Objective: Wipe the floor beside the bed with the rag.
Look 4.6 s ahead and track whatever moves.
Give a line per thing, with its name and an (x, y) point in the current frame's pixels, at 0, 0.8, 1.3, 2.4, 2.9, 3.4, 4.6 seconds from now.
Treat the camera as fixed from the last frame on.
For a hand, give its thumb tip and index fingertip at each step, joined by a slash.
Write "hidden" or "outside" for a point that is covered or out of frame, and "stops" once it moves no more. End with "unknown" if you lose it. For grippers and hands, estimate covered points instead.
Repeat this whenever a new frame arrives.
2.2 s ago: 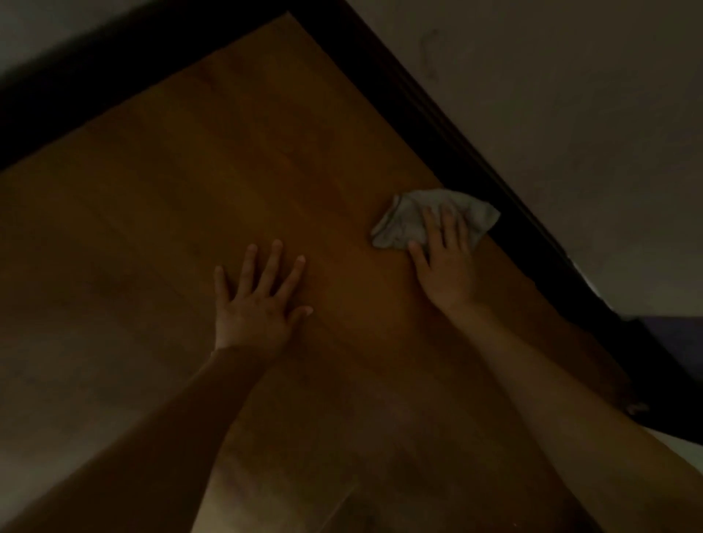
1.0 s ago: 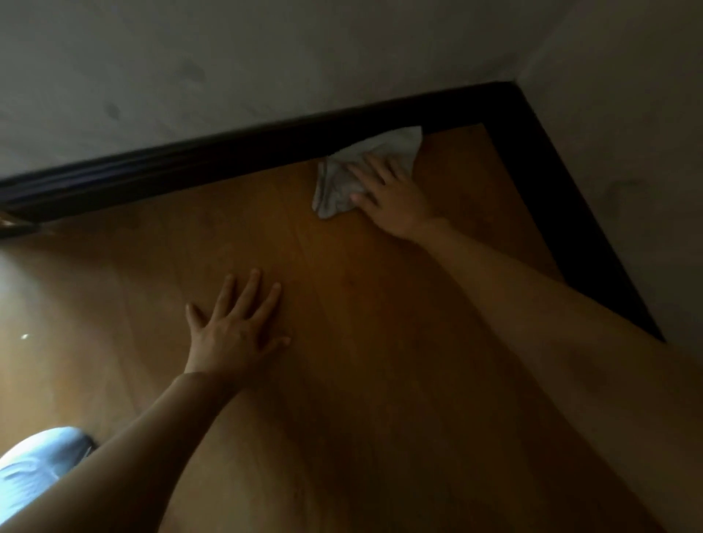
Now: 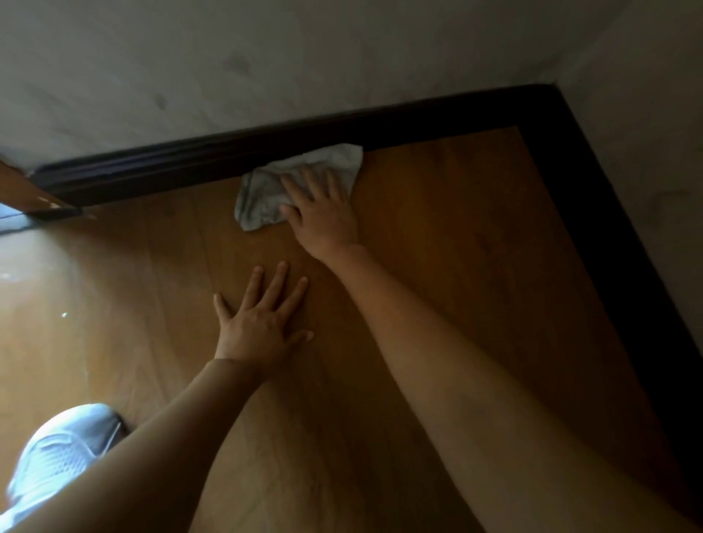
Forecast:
grey cleaning rag: (297, 185) (399, 162) (322, 176) (278, 189) (246, 197) (183, 209) (109, 227)
left hand: (314, 327)/(303, 272) (315, 327)/(305, 273) (274, 333)/(290, 277) (172, 365)/(191, 310) (155, 375)/(176, 311) (160, 373)/(182, 321) (171, 393)/(188, 338)
right hand: (284, 207)/(286, 176) (378, 178)/(391, 156) (304, 196)/(310, 166) (270, 207)/(271, 180) (241, 216)/(243, 190) (176, 230)/(181, 201) (106, 251)/(92, 225)

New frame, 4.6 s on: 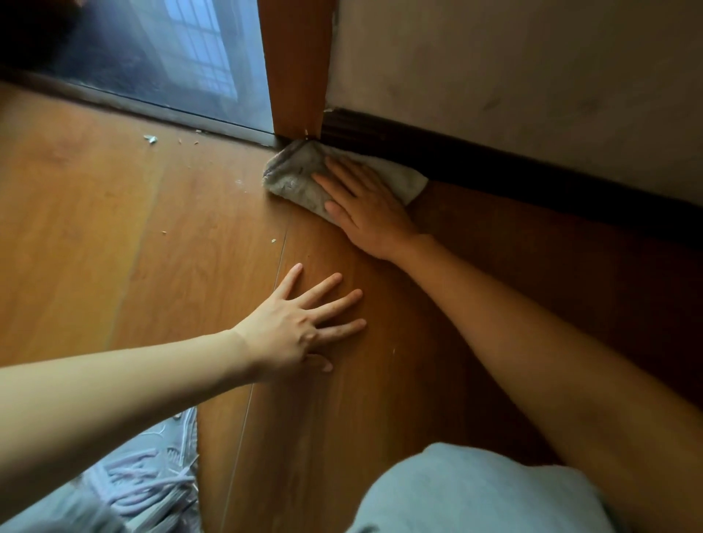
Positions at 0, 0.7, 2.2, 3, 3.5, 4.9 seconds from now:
grey cleaning rag: (338, 181) (384, 200) (483, 215) (533, 225) (539, 226) (490, 238)
left hand: (338, 358)/(371, 316) (339, 358)/(371, 316) (347, 362)/(369, 319) (398, 357)/(424, 311) stops
right hand: (329, 202)/(321, 172) (373, 221)/(363, 191) (460, 225)/(451, 205) (515, 238)/(506, 219) (524, 239)/(513, 220) (468, 248)/(466, 225)

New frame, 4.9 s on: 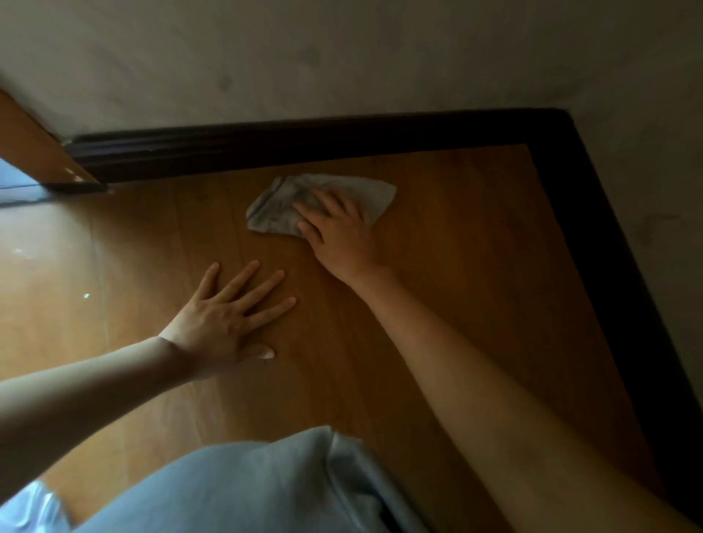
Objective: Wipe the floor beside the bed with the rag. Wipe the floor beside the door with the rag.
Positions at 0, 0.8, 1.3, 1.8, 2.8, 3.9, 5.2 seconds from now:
grey cleaning rag: (319, 203) (382, 251) (395, 320) hidden hidden hidden hidden
left hand: (275, 347)/(289, 295) (281, 342)/(294, 288) (289, 368)/(294, 311) unknown
right hand: (300, 221)/(295, 199) (374, 268)/(370, 245) (408, 333)/(407, 332) unknown

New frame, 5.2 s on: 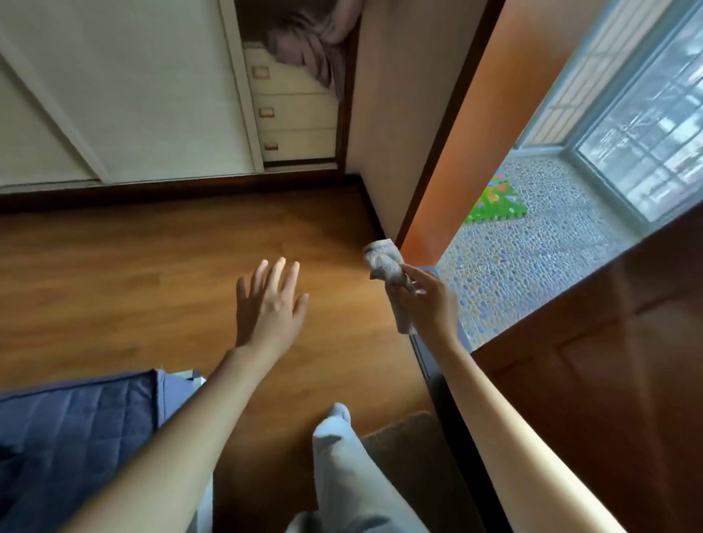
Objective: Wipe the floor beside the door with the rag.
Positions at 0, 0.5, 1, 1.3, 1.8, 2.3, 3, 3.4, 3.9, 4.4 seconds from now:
grey cleaning rag: (391, 277) (370, 181) (336, 131) (339, 120) (342, 110) (334, 147) (351, 229) (364, 249) (369, 243) (370, 247)
left hand: (301, 299)/(291, 271) (300, 187)/(293, 166) (270, 129)/(268, 114) (279, 120)/(280, 110) (303, 109)/(305, 103) (318, 131)/(326, 127) (336, 206)/(345, 203) (334, 234)/(350, 226) stops
right hand: (392, 284)/(399, 265) (370, 185)/(374, 172) (335, 133)/(342, 126) (338, 121)/(346, 117) (342, 109)/(349, 107) (332, 147)/(339, 147) (349, 229)/(354, 231) (361, 244)/(367, 247) (362, 240)/(369, 241) (364, 246)/(372, 245)

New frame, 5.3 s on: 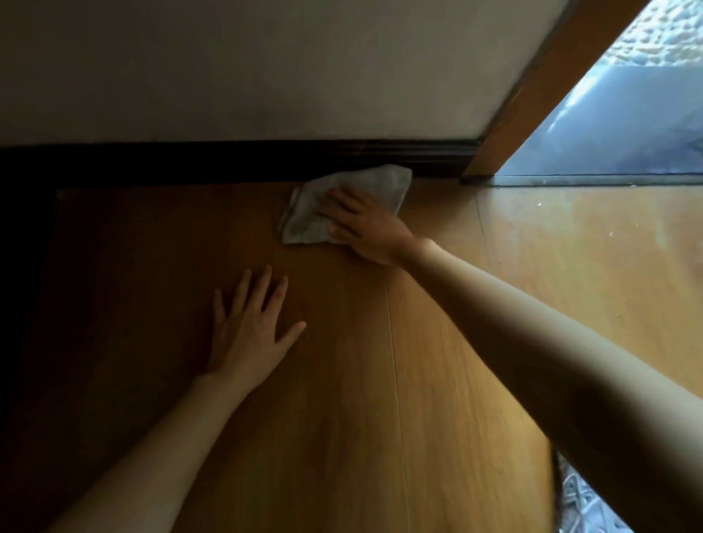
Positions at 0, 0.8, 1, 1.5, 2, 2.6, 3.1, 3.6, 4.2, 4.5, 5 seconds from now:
grey cleaning rag: (344, 203) (453, 198) (361, 199) (373, 195) (410, 196) (382, 199) (365, 209) (297, 205) (311, 206) (275, 205) (331, 208)
left hand: (305, 317)/(284, 270) (311, 324)/(288, 277) (310, 324)/(287, 277) (310, 324)/(286, 276) (310, 323)/(285, 275) (310, 323)/(287, 276) (310, 325)/(288, 278) (278, 334)/(258, 287) (268, 339)/(246, 295) stops
right hand: (336, 224)/(325, 201) (437, 213)/(433, 189) (344, 219)/(338, 197) (351, 214)/(346, 192) (393, 212)/(387, 189) (367, 218)/(357, 196) (357, 231)/(349, 201) (292, 223)/(279, 195) (303, 224)/(296, 197) (263, 227)/(258, 201) (317, 231)/(312, 196)

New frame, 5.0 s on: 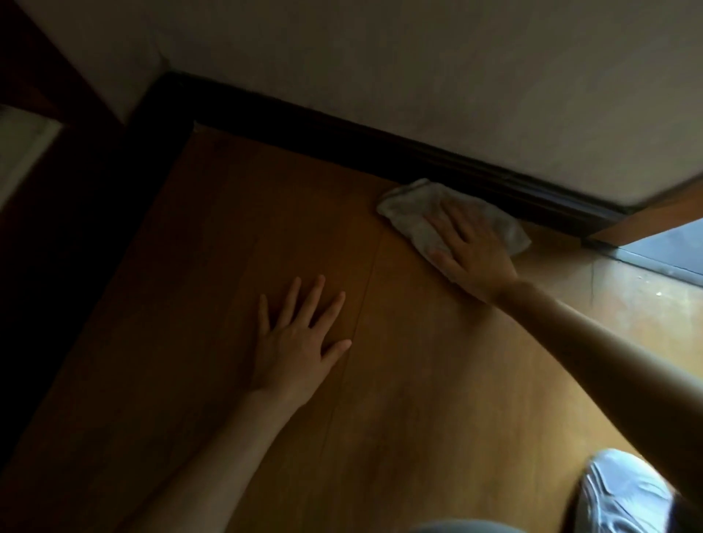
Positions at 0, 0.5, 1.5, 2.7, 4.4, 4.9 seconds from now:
grey cleaning rag: (450, 226) (457, 225) (262, 168) (230, 155) hidden (229, 163)
left hand: (352, 335)/(341, 284) (352, 333)/(339, 283) (354, 333)/(343, 284) (241, 373)/(218, 334) stops
right hand: (431, 245)/(431, 207) (442, 247)/(440, 207) (257, 189)/(247, 151) (202, 181)/(211, 149) unknown

